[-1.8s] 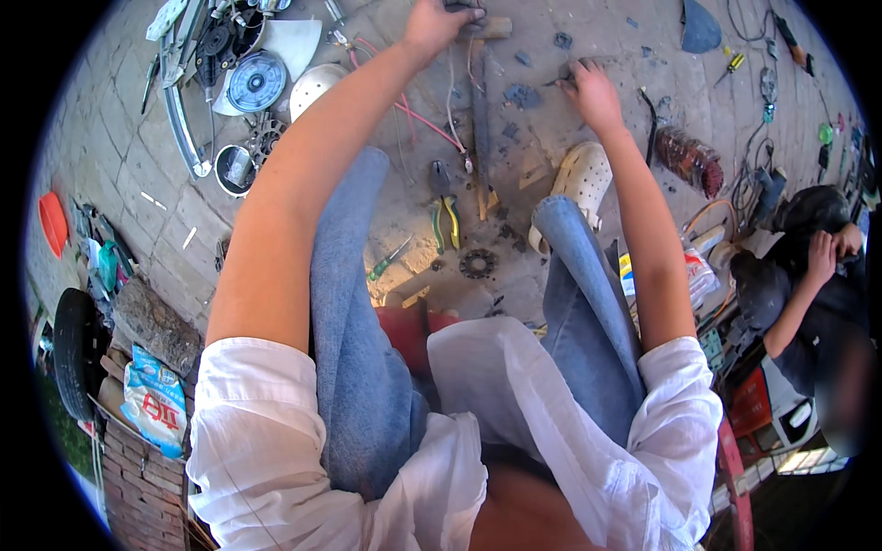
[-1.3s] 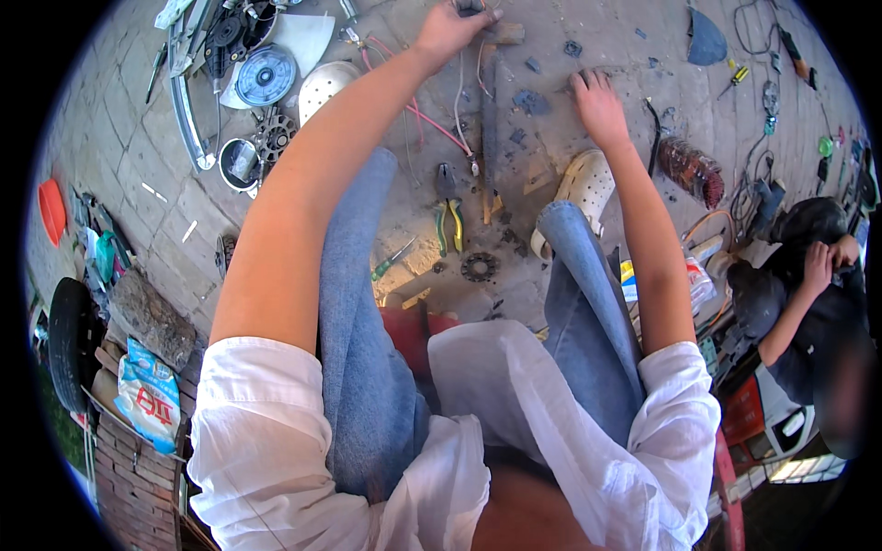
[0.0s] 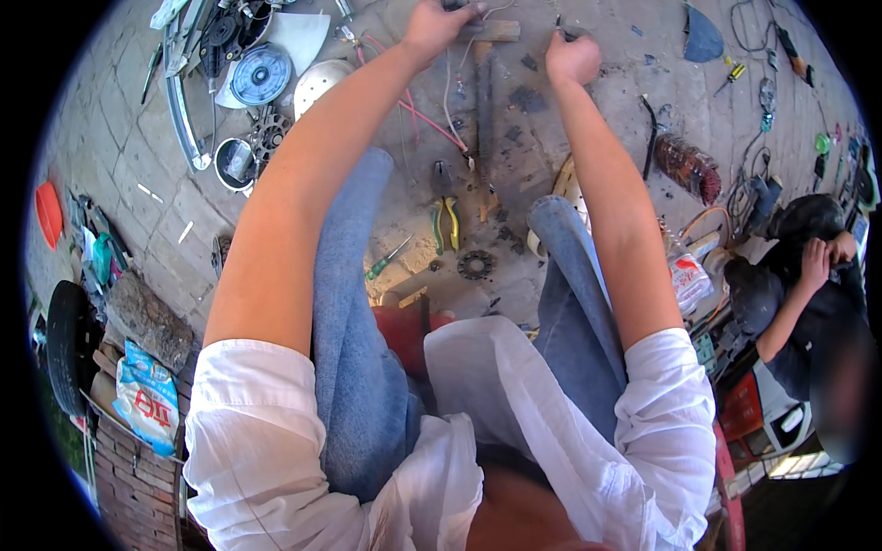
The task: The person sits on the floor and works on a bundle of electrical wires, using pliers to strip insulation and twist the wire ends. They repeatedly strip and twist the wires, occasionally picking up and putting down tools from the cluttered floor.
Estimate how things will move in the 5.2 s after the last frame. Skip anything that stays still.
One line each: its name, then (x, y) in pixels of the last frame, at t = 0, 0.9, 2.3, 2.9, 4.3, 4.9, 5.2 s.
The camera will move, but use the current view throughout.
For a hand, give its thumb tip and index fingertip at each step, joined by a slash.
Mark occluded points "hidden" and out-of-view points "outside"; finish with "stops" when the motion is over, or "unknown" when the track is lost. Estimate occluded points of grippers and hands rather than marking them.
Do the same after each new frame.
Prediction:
bundle of grey and orange wires: (452, 41) (452, 39) (453, 38) (454, 37) (454, 35) (466, 40) (478, 41)
dark utility knife: (566, 30) (570, 51) (580, 77) (579, 95) (602, 103) (505, 61) (504, 62)
right hand: (555, 32)/(571, 42) (552, 57)/(571, 63) (576, 84)/(589, 83) (564, 96)/(575, 93) (587, 108)/(593, 106) (506, 59)/(504, 60) (508, 55)/(496, 59)

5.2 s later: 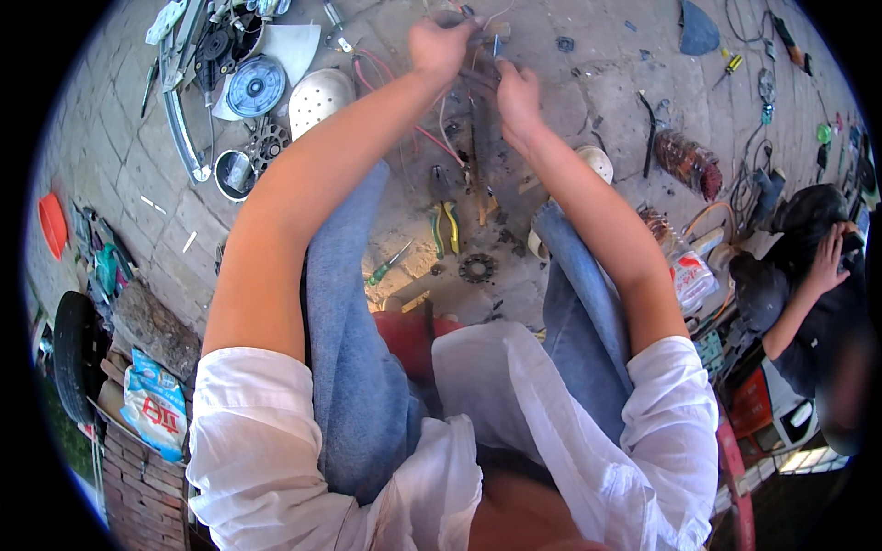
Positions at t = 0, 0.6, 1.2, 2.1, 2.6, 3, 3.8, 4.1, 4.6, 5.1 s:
bundle of grey and orange wires: (469, 44) (460, 28) stops
dark utility knife: (496, 63) (500, 54) (491, 63) (503, 46) (496, 44) (489, 43) (484, 53) (483, 57) (484, 66) (489, 61)
left hand: (479, 19)/(474, 29) (468, 16)/(458, 19) (474, 13)/(465, 19) (473, 14)/(465, 12) (472, 14)/(466, 15) (471, 16)/(464, 17) stops
right hand: (500, 56)/(488, 61) (493, 54)/(507, 50) (477, 62)/(488, 63) (492, 42)/(505, 37) (484, 43)/(489, 32) (481, 44)/(485, 32) (473, 57)/(490, 57) (476, 64)/(490, 51) (468, 66)/(477, 63) (474, 60)/(485, 56)

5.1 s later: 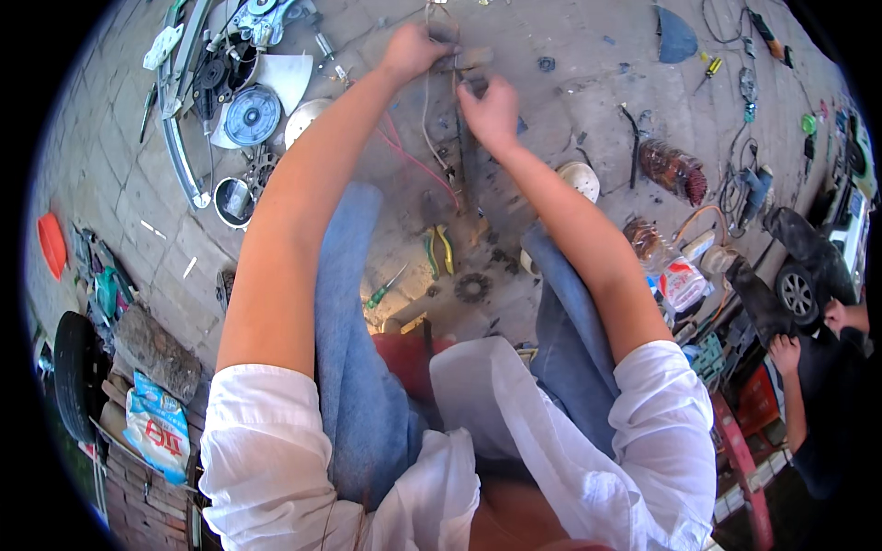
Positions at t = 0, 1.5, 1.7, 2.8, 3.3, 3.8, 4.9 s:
dark utility knife: (474, 85) (518, 91) (482, 74) (447, 72) (440, 70) (436, 73) (437, 81)
right hand: (460, 86)/(469, 81) (481, 99)/(487, 92) (466, 77)/(477, 69) (450, 70)/(466, 61) (451, 72)/(467, 66) (456, 74)/(471, 66) (453, 77)/(474, 75)

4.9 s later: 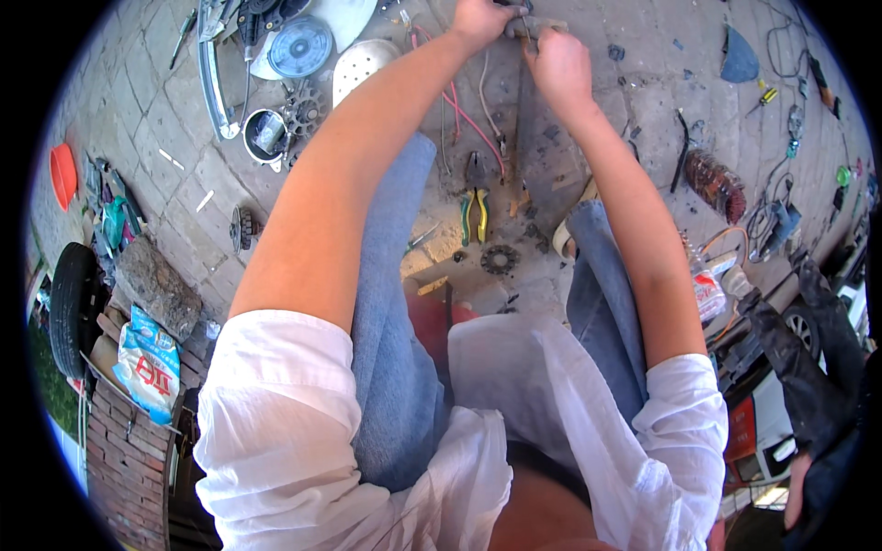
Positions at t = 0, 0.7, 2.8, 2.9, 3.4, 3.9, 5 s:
bundle of grey and orange wires: (507, 17) (506, 13) (560, 58) (552, 87) (521, 54) (499, 50) (504, 56)
dark utility knife: (532, 40) (533, 29) (610, 88) stops
left hand: (522, 10)/(519, 8) (521, 14)/(513, 13) (590, 72)/(589, 75) (579, 85)/(580, 90) (529, 18)/(545, 31) (516, 14)/(529, 21) (533, 25)/(530, 37)
right hand: (522, 44)/(543, 47) (535, 51)/(537, 50) (647, 47)/(635, 55) (681, 66)/(669, 70) (539, 88)/(542, 63) (512, 62)/(509, 51) (527, 63)/(525, 64)

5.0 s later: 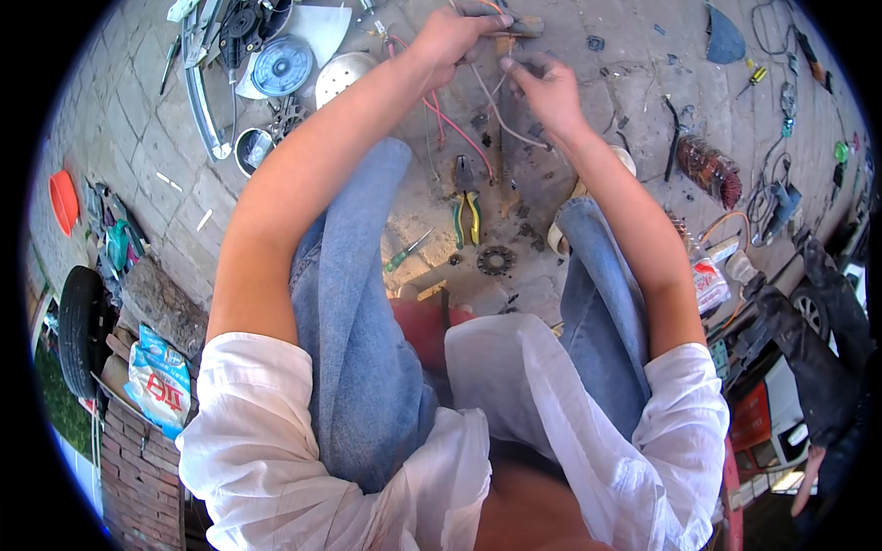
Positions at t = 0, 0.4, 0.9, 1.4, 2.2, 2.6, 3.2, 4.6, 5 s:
bundle of grey and orange wires: (480, 58) (486, 23) (501, 36) (485, 34) (514, 38) (513, 34) (490, 17) (457, 20) (461, 20)
dark utility knife: (573, 79) (573, 79) (573, 79) (573, 79) (573, 79) (573, 79) hidden (570, 70) (517, 36)
left hand: (506, 23)/(504, 36) (490, 30)/(483, 40) (529, 50)/(523, 44) (497, 34)/(503, 41) (525, 34)/(538, 43) outside/(509, 12) outside (488, 16)/(486, 11) (490, 17)/(485, 14)
right hand: (503, 62)/(503, 63) (544, 39)/(543, 44) (513, 85)/(517, 92) (517, 70)/(512, 75) (562, 41)/(558, 53) (579, 58)/(572, 62) (500, 40)/(508, 55) (564, 72)/(580, 68) (517, 42)/(526, 26)

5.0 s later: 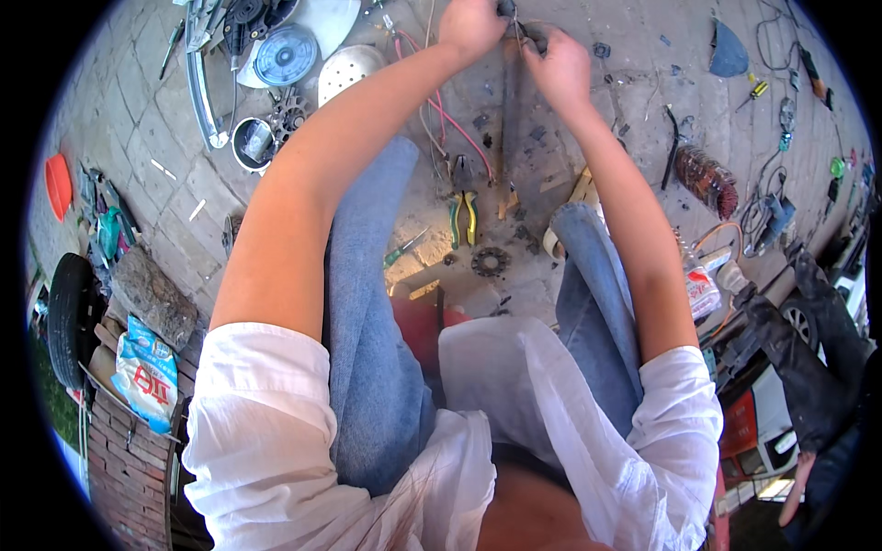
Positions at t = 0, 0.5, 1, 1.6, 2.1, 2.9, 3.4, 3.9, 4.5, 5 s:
dark utility knife: (532, 39) (526, 40) (522, 37) (521, 41) (525, 48) (525, 53) (523, 55) (525, 54) (525, 61) (526, 63)
right hand: (524, 45)/(534, 29) (519, 44)/(529, 32) (517, 47)/(534, 44) (516, 50)/(535, 52) (517, 54)/(535, 53) (520, 61)/(530, 54) (515, 64)/(528, 55) (515, 62)/(528, 54) (515, 67)/(531, 68) (514, 75)/(532, 75)

